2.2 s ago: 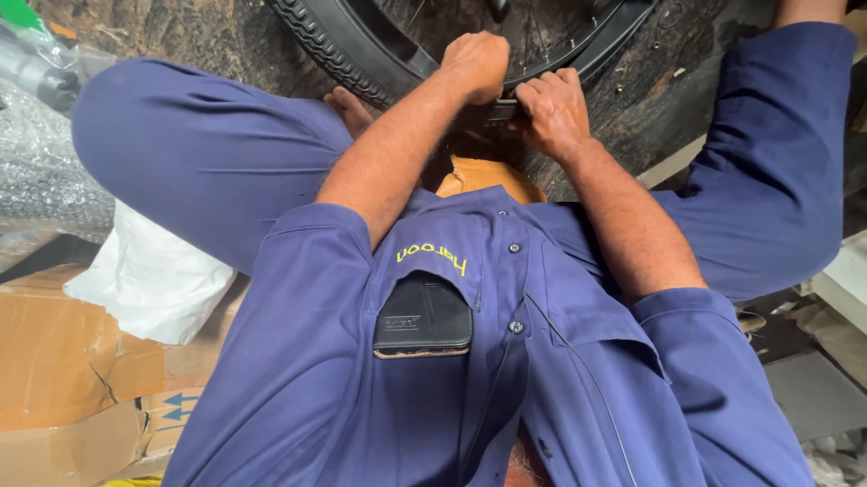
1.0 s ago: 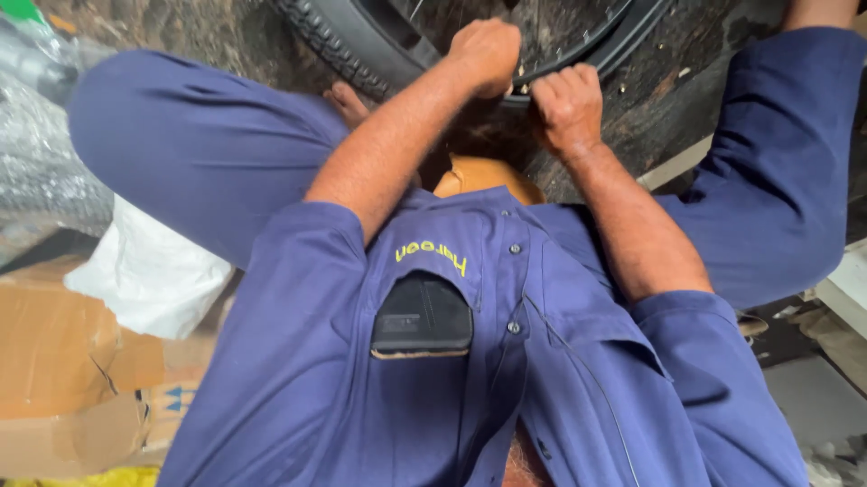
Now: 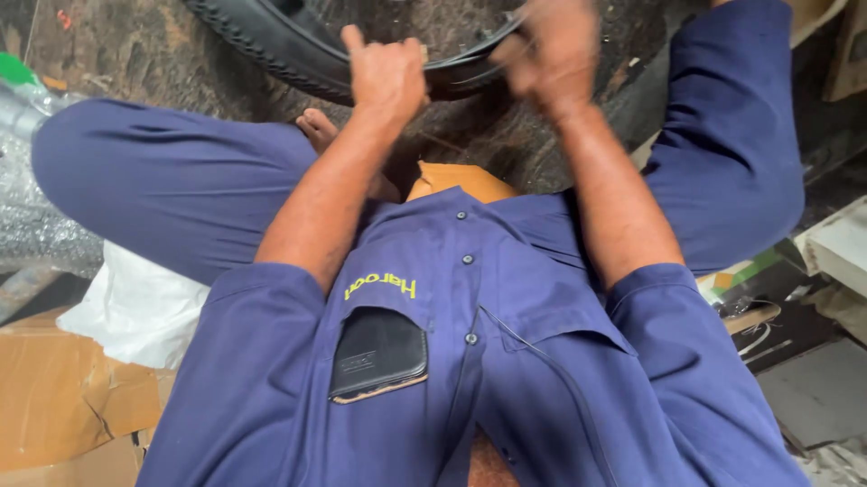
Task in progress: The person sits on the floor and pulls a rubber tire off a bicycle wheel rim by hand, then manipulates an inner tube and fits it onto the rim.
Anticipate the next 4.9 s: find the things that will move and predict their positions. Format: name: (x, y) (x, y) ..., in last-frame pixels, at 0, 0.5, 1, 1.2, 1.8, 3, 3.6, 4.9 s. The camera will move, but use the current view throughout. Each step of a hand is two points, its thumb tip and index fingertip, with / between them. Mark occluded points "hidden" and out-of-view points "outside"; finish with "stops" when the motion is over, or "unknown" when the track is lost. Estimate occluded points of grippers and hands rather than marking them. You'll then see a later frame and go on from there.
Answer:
spoked bicycle wheel with black tire: (379, 24) (441, 8) (403, 5) (406, 6) (403, 11) (404, 17) (405, 11) (389, 14)
black rubber inner tube: (467, 65) outside outside outside outside outside outside (522, 8)
left hand: (413, 64)/(409, 62) (426, 92)/(418, 64) (414, 85)/(403, 50) (413, 88)/(406, 47) (414, 95)/(407, 49) (406, 82)/(409, 46) (411, 88)/(410, 50) (408, 73)/(406, 46)
right hand: (517, 48)/(537, 17) (626, 67)/(633, 64) outside (431, 34)/(419, 31) (436, 44)/(423, 27) (433, 43)/(427, 29) (439, 46)/(426, 26) (436, 28)/(442, 22)

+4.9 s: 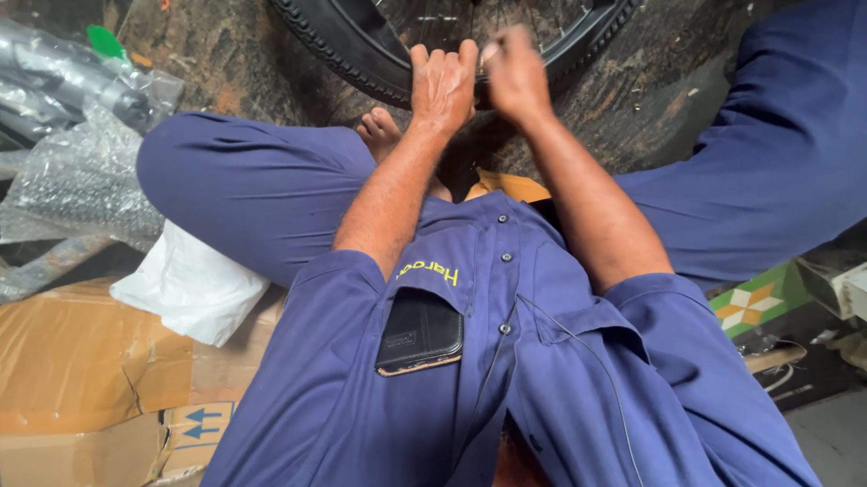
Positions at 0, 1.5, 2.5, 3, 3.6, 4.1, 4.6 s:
black rubber inner tube: (583, 30) (583, 27) outside outside outside (597, 3) outside
right hand: (497, 43)/(502, 38) outside (490, 54)/(475, 47) (492, 61)/(483, 41) (492, 58)/(483, 47) (484, 56)/(485, 49) (485, 60)/(494, 57)

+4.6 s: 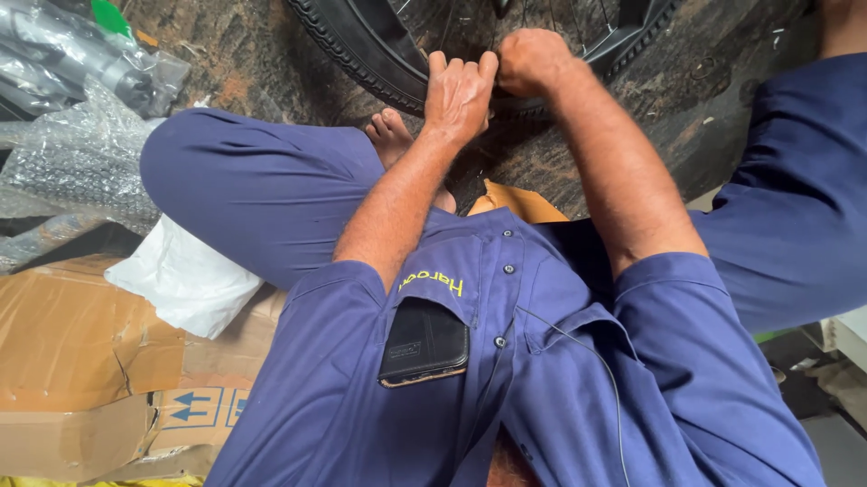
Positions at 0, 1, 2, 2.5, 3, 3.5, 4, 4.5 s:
spoked bicycle wheel with black tire: (481, 27) (467, 29) (491, 4) (487, 11) (476, 11) (478, 45) (471, 37) (473, 12)
black rubber inner tube: (630, 16) (534, 59) (579, 15) outside outside (612, 75) (613, 73) outside
left hand: (476, 96)/(483, 69) (427, 73)/(424, 48) (441, 106)/(438, 107) (392, 92)/(392, 92) (386, 87)/(382, 89) (421, 106)/(439, 92) (396, 100)/(394, 105) (425, 122)/(438, 117)
right hand: (505, 70)/(513, 67) (570, 68)/(592, 24) (482, 123)/(483, 102) unknown

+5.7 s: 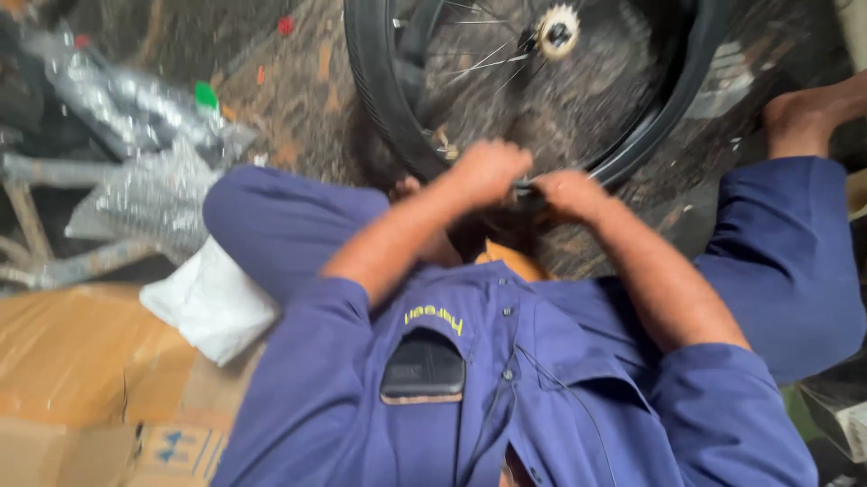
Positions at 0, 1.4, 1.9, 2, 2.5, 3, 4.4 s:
spoked bicycle wheel with black tire: (539, 54) (521, 126) (513, 133) (506, 132) stops
black rubber inner tube: (417, 47) (489, 135) (489, 139) (482, 137) (433, 113) (416, 123) (415, 131)
right hand: (541, 219)/(538, 193) (589, 198)/(590, 169) (596, 185)/(606, 177) (600, 184)/(605, 175) (523, 181)/(538, 160) (604, 187)/(595, 173) (513, 193)/(517, 188)

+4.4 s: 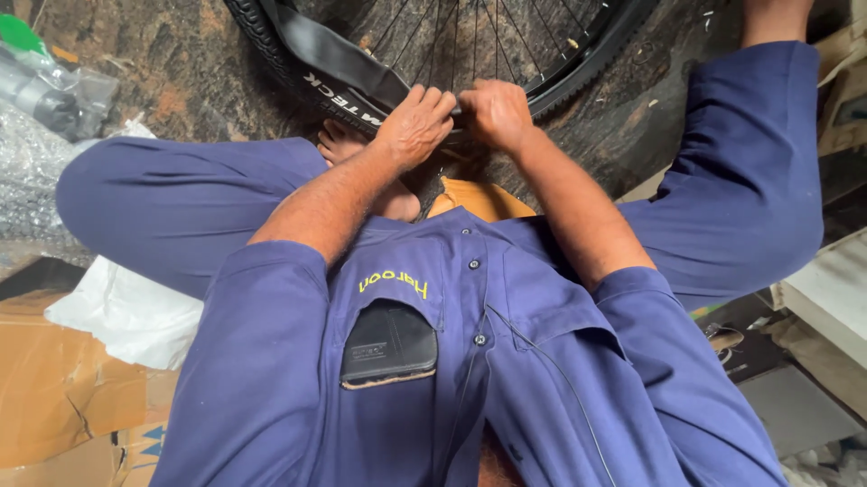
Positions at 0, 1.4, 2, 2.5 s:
spoked bicycle wheel with black tire: (444, 41) (460, 45) (446, 24) (462, 18)
black rubber inner tube: (339, 57) (336, 26) (351, 20) outside
right hand: (467, 118)/(470, 111) (477, 113)/(476, 98) (447, 132)/(458, 123) (474, 140)/(473, 114)

